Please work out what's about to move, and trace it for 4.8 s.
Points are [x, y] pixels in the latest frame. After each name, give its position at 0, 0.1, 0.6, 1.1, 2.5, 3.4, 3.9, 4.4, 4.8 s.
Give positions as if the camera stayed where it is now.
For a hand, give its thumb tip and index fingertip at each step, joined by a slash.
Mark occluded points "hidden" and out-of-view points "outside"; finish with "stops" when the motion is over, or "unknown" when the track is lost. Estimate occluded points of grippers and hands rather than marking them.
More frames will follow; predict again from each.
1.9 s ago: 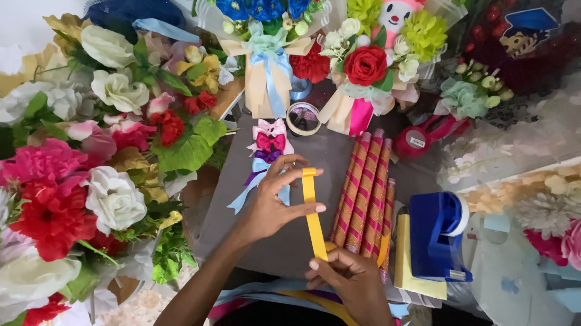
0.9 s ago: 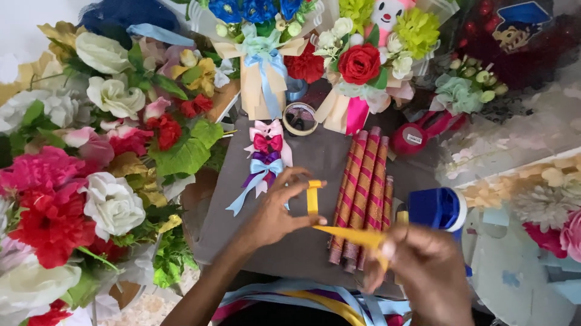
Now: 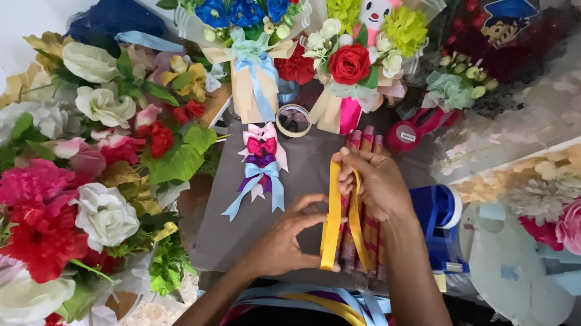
yellow satin ribbon: [332, 222] [333, 222] [320, 236] [306, 217] [332, 226] [320, 228] [318, 222] [304, 214] [312, 216]
left hand: [334, 269]/[337, 220] [337, 273]/[333, 233] [332, 270]/[337, 214] [318, 243]/[321, 190] [335, 256]/[333, 216] [331, 255]/[333, 207] [321, 235]/[330, 201] [312, 218]/[309, 176] [318, 232]/[322, 192]
right hand: [341, 150]/[333, 161] [336, 153]/[329, 164] [330, 175]/[321, 166] [314, 230]/[304, 233] [346, 177]/[335, 191] [305, 230]/[301, 215] [307, 237]/[300, 226] [300, 258]/[294, 260] [335, 236]/[326, 240]

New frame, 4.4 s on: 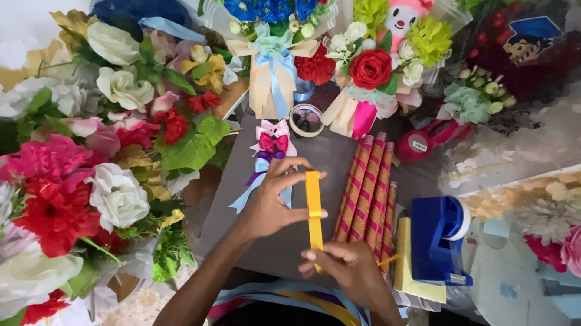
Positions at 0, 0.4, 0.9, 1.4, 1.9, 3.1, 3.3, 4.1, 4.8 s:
yellow satin ribbon: [314, 213] [323, 216] [338, 230] [339, 236] [329, 247] [320, 227] [321, 223] [323, 233] [327, 227]
left hand: [322, 218]/[323, 176] [326, 232]/[334, 193] [339, 256]/[341, 231] [339, 261]/[349, 231] [338, 281]/[346, 228] [326, 245]/[319, 228] [323, 237]/[322, 228] [333, 259]/[340, 210] [335, 246]/[331, 215]
right hand: [307, 256]/[300, 258] [346, 237]/[336, 240] [347, 176]/[337, 189] [340, 180]/[333, 197] [369, 179]/[321, 184] [286, 254]/[305, 227] [283, 254]/[317, 239] [323, 250]/[313, 223] [338, 225]/[347, 230]

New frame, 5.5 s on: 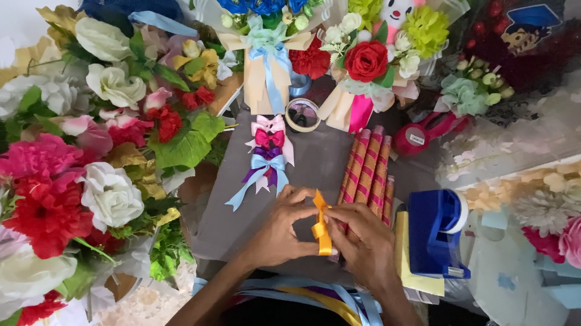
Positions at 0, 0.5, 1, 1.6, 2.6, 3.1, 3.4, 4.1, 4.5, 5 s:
yellow satin ribbon: [321, 228] [319, 226] [322, 237] [321, 226] [316, 217] [312, 218] [320, 228] [315, 221] [316, 225] [319, 228]
left hand: [335, 252]/[331, 224] [332, 253]/[333, 232] [332, 263]/[329, 244] [327, 245]/[331, 218] [321, 231]/[323, 200] [318, 238]/[321, 199] [327, 244]/[330, 213] [322, 240]/[326, 201] [325, 241]/[329, 210] [326, 241]/[331, 217]
right hand: [328, 222]/[324, 210] [327, 235]/[323, 219] [329, 234]/[327, 234] [325, 230]/[321, 219] [338, 236]/[331, 247] [381, 227]/[374, 216] [340, 236]/[332, 216] [333, 230]/[329, 242] [332, 231]/[330, 218] [329, 223]/[331, 216]

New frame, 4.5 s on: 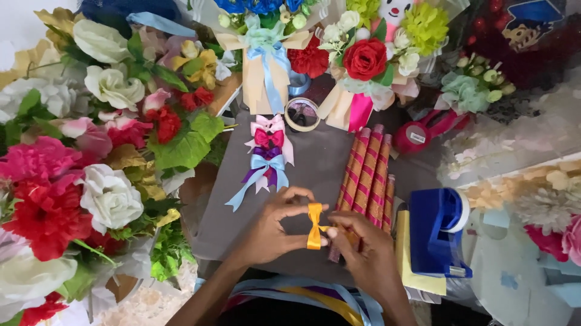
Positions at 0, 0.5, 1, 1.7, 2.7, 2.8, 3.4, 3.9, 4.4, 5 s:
yellow satin ribbon: [315, 225] [318, 228] [314, 232] [320, 246] [322, 229] [321, 231] [321, 221] [312, 198] [318, 200] [324, 202]
left hand: [324, 241]/[328, 209] [326, 241]/[330, 216] [316, 242]/[324, 224] [325, 250]/[317, 246] [330, 247]/[330, 217] [329, 230]/[331, 218] [329, 219]/[335, 211] [306, 182]/[308, 177] [329, 201]/[329, 186] [332, 210]/[332, 195]
right hand: [331, 231]/[329, 218] [329, 223]/[330, 216] [323, 229]/[325, 226] [328, 236]/[334, 236] [340, 222]/[339, 225] [335, 222]/[337, 225] [333, 227]/[339, 233] [330, 247]/[338, 250] [326, 220]/[330, 205] [340, 206]/[336, 199]

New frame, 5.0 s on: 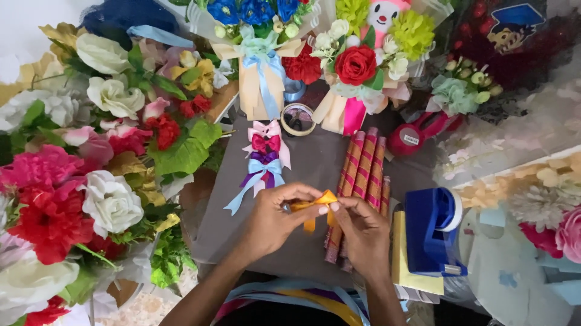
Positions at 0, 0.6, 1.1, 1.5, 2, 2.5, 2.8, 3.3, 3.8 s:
yellow satin ribbon: [318, 203] [320, 209] [324, 208] [316, 210] [316, 213] [313, 214] [312, 211] [310, 199] [308, 148]
left hand: [325, 210]/[325, 196] [327, 207]/[326, 201] [312, 218]/[312, 203] [307, 229]/[304, 230] [307, 228]/[302, 234] [306, 231]/[300, 234] [304, 208]/[299, 224] [304, 203]/[305, 179] [304, 148]/[309, 140]
right hand: [333, 206]/[330, 201] [329, 209]/[329, 201] [335, 204]/[334, 198] [331, 202]/[329, 196] [328, 204]/[327, 202] [328, 205]/[326, 204] [323, 205]/[324, 203] [322, 193]/[322, 191] [315, 145]/[319, 140]

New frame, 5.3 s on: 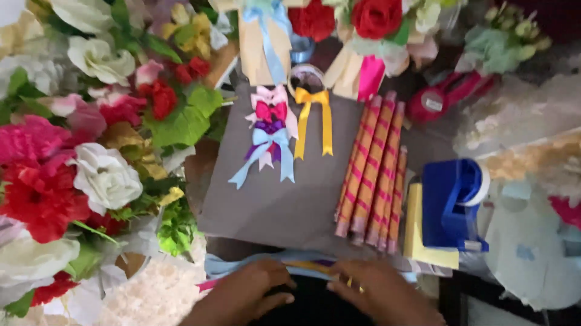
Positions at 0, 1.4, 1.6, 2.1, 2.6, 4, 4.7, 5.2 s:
yellow satin ribbon: [309, 267] [312, 288] [325, 278] [340, 257] [308, 287] [322, 227] [311, 234] [319, 240]
left hand: [294, 301]/[295, 291] [317, 289]/[308, 295] [303, 282]/[307, 291] [308, 289]/[313, 298] [300, 262]/[313, 278] [329, 214]/[349, 211] [321, 185]/[334, 182] [332, 194]/[341, 181]
right hand: [330, 287]/[330, 280] [335, 287]/[329, 276] [365, 263]/[370, 257] [323, 287]/[332, 244] [333, 249]/[341, 235] [333, 215]/[325, 199] [314, 226]/[326, 195] [336, 215]/[329, 207]

